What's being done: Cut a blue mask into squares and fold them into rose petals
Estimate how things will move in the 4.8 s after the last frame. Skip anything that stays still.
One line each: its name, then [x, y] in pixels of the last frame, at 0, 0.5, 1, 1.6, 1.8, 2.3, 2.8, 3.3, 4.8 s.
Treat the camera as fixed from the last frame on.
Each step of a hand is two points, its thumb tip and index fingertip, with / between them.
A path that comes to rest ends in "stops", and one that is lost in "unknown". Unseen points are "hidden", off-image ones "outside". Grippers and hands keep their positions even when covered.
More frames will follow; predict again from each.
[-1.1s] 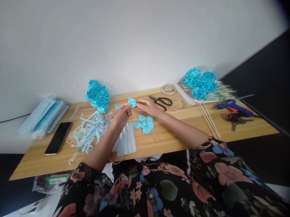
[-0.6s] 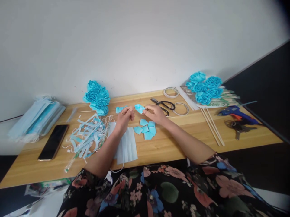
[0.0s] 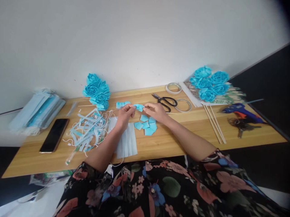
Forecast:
small blue fabric petal: [139, 107] [139, 106] [140, 106] [142, 112] [142, 113] [143, 112] [140, 109] stops
left hand: [136, 106]/[133, 112] [135, 105]/[133, 113] [135, 105]/[135, 112] [144, 112]/[139, 116] [144, 111]/[139, 114] [142, 110]/[140, 113] [138, 108]/[136, 112] stops
right hand: [144, 108]/[144, 111] [145, 106]/[144, 104] [144, 108]/[142, 103] [144, 109]/[140, 105] [144, 110]/[140, 106] [144, 109]/[140, 104] [145, 106]/[143, 102] [143, 109]/[141, 109] [147, 103]/[144, 99]

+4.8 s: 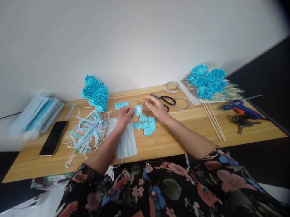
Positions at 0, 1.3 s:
right hand: [145, 103]/[142, 99] [143, 105]/[141, 105]

